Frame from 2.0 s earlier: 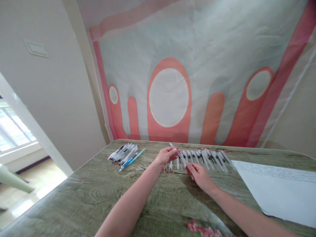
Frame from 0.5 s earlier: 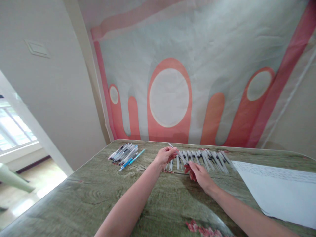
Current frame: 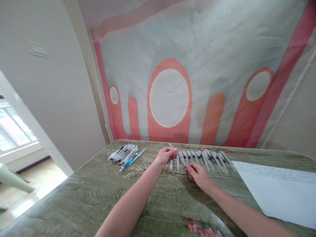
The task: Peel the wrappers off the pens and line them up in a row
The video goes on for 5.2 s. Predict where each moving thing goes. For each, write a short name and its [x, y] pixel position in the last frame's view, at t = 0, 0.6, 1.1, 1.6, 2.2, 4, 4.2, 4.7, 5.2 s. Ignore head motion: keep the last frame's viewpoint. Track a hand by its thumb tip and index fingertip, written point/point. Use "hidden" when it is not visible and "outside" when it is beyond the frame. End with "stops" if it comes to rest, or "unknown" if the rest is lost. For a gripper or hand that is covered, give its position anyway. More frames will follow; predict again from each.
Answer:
translucent white pen: [178, 154] [178, 154] [178, 154] [178, 154] [176, 153] hidden [158, 159] [160, 160] [160, 162]
right hand: [188, 165]/[186, 170] [188, 165]/[185, 169] [188, 165]/[186, 170] [187, 167]/[186, 170] [188, 167]/[187, 169] [187, 168]/[185, 170] [187, 168]/[185, 171] [187, 167]/[186, 168] [190, 164]/[190, 164]

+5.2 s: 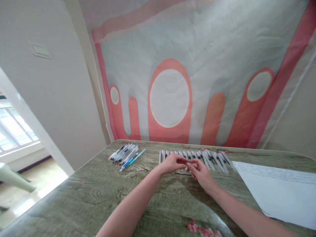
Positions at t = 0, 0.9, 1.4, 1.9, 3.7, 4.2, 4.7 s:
left hand: [186, 167]/[190, 163] [169, 151]/[169, 148] [162, 153]/[163, 152] [162, 155]/[163, 153] [135, 153]/[133, 154] [134, 154]/[130, 156] unknown

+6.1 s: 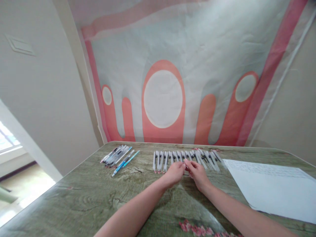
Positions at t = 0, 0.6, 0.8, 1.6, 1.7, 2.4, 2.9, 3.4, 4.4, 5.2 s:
translucent white pen: [181, 169] [177, 175] [174, 178] [145, 158] hidden hidden hidden [159, 163] [177, 167] [176, 167]
left hand: [186, 164]/[188, 171] [187, 164]/[189, 171] [188, 167]/[186, 167] [154, 152]/[153, 150] [153, 153]/[152, 152] [153, 153]/[152, 153] [152, 153]/[151, 157] [167, 145]/[171, 148] [173, 149]/[175, 151] [171, 150]/[173, 152]
right hand: [187, 162]/[185, 167] [193, 158]/[187, 162] [191, 159]/[186, 163] [188, 161]/[184, 163] [188, 161]/[183, 163] [188, 161]/[184, 164] [188, 161]/[183, 164] [179, 169]/[179, 171] [179, 172]/[179, 175] [179, 171]/[180, 177]

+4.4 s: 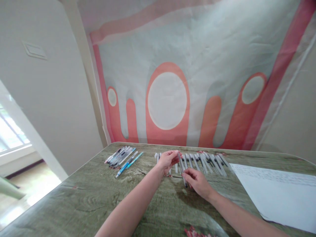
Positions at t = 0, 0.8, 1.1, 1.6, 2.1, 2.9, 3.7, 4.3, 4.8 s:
left hand: [178, 152]/[180, 153] [176, 153]/[178, 155] [175, 152]/[177, 154] [168, 148]/[171, 150] [153, 153]/[153, 155] [155, 155]/[156, 156] [155, 156]/[156, 156] [150, 148]/[150, 150] [161, 147]/[162, 149]

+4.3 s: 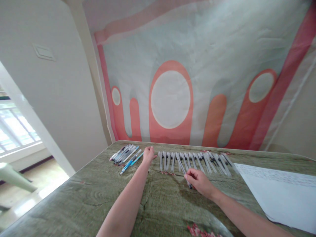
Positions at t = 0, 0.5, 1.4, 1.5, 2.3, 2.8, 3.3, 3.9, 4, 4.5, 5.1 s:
translucent white pen: [184, 172] [185, 169] [181, 157] [181, 157] [180, 156] [179, 156] [180, 156] [180, 156] [180, 156] [178, 155] [159, 143]
left hand: [153, 146]/[153, 148] [164, 145]/[165, 147] [179, 150]/[180, 150] [179, 150]/[180, 151] [177, 149]/[177, 152] [177, 149]/[177, 152] [177, 148]/[176, 152] [177, 149]/[177, 152] [177, 149]/[176, 152] [176, 148]/[176, 151] [158, 137]/[159, 139]
right hand: [186, 176]/[189, 181] [187, 173]/[187, 179] [189, 168]/[188, 176] [190, 167]/[188, 176] [192, 166]/[187, 172] [188, 169]/[188, 173] stops

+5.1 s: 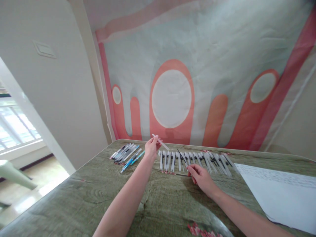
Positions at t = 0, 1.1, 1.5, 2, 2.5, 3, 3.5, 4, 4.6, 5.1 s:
translucent white pen: [160, 142] [154, 159] stops
left hand: [159, 136]/[160, 138] [156, 153]/[156, 155] [158, 153]/[157, 154] [160, 151]/[160, 150] [189, 168]/[194, 164] [182, 156]/[187, 155] [158, 153]/[160, 152] [158, 156]/[160, 154] [147, 149]/[148, 147] [139, 152]/[137, 153]
right hand: [190, 168]/[188, 172] [188, 170]/[186, 174] [188, 170]/[187, 174] [188, 170]/[188, 172] [192, 166]/[189, 163] [193, 165]/[190, 161] [195, 164]/[191, 163] [195, 165]/[191, 165] stops

